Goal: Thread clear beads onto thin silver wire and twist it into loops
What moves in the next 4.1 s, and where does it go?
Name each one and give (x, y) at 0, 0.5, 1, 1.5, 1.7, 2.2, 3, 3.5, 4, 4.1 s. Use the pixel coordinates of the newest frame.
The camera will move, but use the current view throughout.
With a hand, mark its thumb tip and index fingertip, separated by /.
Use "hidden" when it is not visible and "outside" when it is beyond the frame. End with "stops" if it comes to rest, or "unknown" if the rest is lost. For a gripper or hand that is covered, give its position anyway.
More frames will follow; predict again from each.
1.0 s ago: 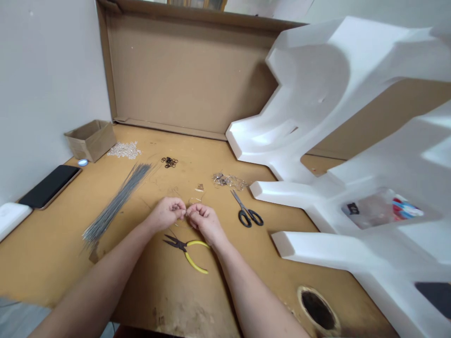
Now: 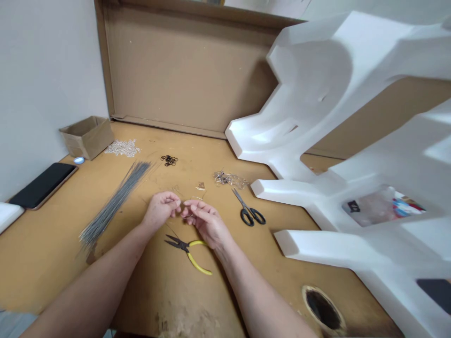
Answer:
thin silver wire: (185, 204) (184, 203) (187, 204) (187, 212) (189, 213) (195, 210) (201, 208) (198, 210) (192, 205) (191, 204)
left hand: (179, 202)/(179, 203) (180, 199)/(178, 200) (183, 203)/(180, 204) (185, 215)/(185, 217) (185, 216)/(185, 218) (193, 214)/(192, 215) (191, 204)/(199, 211) (191, 207)/(196, 215) (183, 203)/(185, 206) (182, 202)/(184, 204)
right hand: (190, 205)/(186, 204) (192, 201)/(187, 203) (196, 201)/(189, 205) (188, 214)/(187, 216) (190, 214)/(189, 219) (198, 212)/(196, 217) (204, 208)/(204, 214) (201, 212)/(201, 217) (196, 206)/(195, 212) (198, 206)/(196, 210)

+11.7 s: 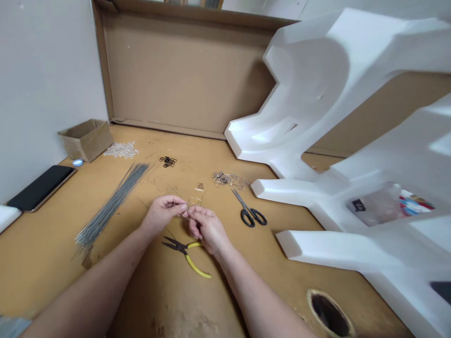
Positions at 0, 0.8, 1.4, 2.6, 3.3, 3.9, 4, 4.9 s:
clear bead: (187, 207) (181, 205) (182, 209) (182, 211) (178, 202) (183, 208) stops
left hand: (188, 207)/(186, 205) (182, 206)/(179, 205) (186, 205)/(182, 208) (184, 207)/(179, 213) (173, 193)/(167, 194) (182, 198)/(178, 200) stops
right hand: (188, 208)/(185, 215) (189, 207)/(188, 215) (187, 208)/(187, 206) (192, 203)/(192, 209) (201, 199)/(196, 205) (183, 211)/(185, 209) (185, 209)/(186, 209) (187, 208)/(189, 208)

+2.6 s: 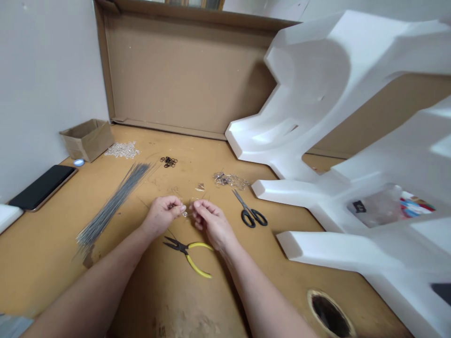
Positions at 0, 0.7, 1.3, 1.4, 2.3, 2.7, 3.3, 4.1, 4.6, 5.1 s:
thin silver wire: (189, 206) (188, 204) (186, 208) (185, 208) (186, 205) (188, 204) (206, 198) (201, 195) (198, 203) (193, 202)
clear bead: (184, 211) (180, 202) (184, 208) (184, 208) (185, 207) hidden hidden hidden hidden hidden
clear bead: hidden hidden hidden hidden hidden hidden hidden (159, 158) (186, 197) (184, 199)
left hand: (185, 208)/(181, 213) (175, 194)/(168, 194) (184, 198)/(179, 200) (182, 197)/(177, 198) (184, 199)/(180, 199) (188, 201)/(183, 203) (131, 159)/(129, 156) (156, 156)/(156, 154) (183, 199)/(185, 196) (182, 199)/(184, 198)
right hand: (193, 203)/(193, 209) (203, 200)/(197, 205) (184, 211)/(186, 209) (186, 210)/(188, 210) (188, 208)/(190, 208) (188, 207)/(190, 211) (196, 204)/(198, 209) (194, 203)/(195, 207) stops

